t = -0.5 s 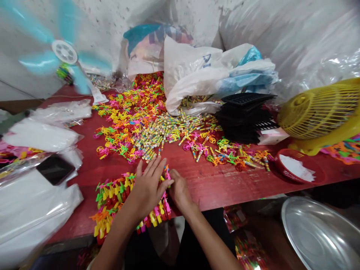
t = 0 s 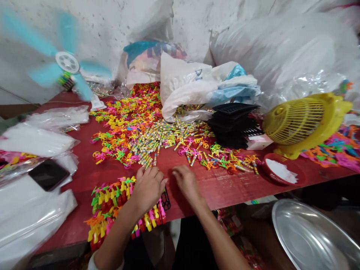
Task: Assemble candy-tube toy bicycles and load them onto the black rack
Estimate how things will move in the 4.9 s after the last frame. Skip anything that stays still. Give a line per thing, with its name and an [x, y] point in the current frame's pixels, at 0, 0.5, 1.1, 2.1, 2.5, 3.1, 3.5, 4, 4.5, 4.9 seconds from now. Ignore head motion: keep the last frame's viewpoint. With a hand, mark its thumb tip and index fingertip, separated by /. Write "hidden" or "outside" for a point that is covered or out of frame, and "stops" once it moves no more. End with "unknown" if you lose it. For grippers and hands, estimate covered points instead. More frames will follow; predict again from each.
toy bicycle with green tip: [205, 160] [197, 166] [171, 198] [162, 212] [162, 212] [162, 212] hidden hidden hidden hidden
pink toy bicycle: [185, 151] [185, 151] [185, 151] [184, 158] [181, 178] [171, 190] [168, 177] hidden hidden hidden
orange toy bicycle: hidden hidden hidden hidden hidden hidden hidden [232, 161] [200, 169] [194, 182]
left hand: [165, 178]/[163, 180] [165, 176]/[163, 176] [163, 184]/[167, 175] [164, 191]/[166, 194] [163, 183]/[166, 174] [170, 183]/[168, 178] [168, 180]/[164, 178] [168, 177]/[162, 174] [167, 174]/[162, 169] [164, 187]/[163, 175]
right hand: [176, 170]/[173, 171] [188, 168]/[190, 169] [164, 200]/[161, 197] [184, 165]/[185, 164] [173, 181]/[173, 182] [167, 191]/[161, 187] [163, 186]/[156, 186] [232, 170]/[227, 166] [208, 174]/[205, 171] [196, 189]/[194, 188]

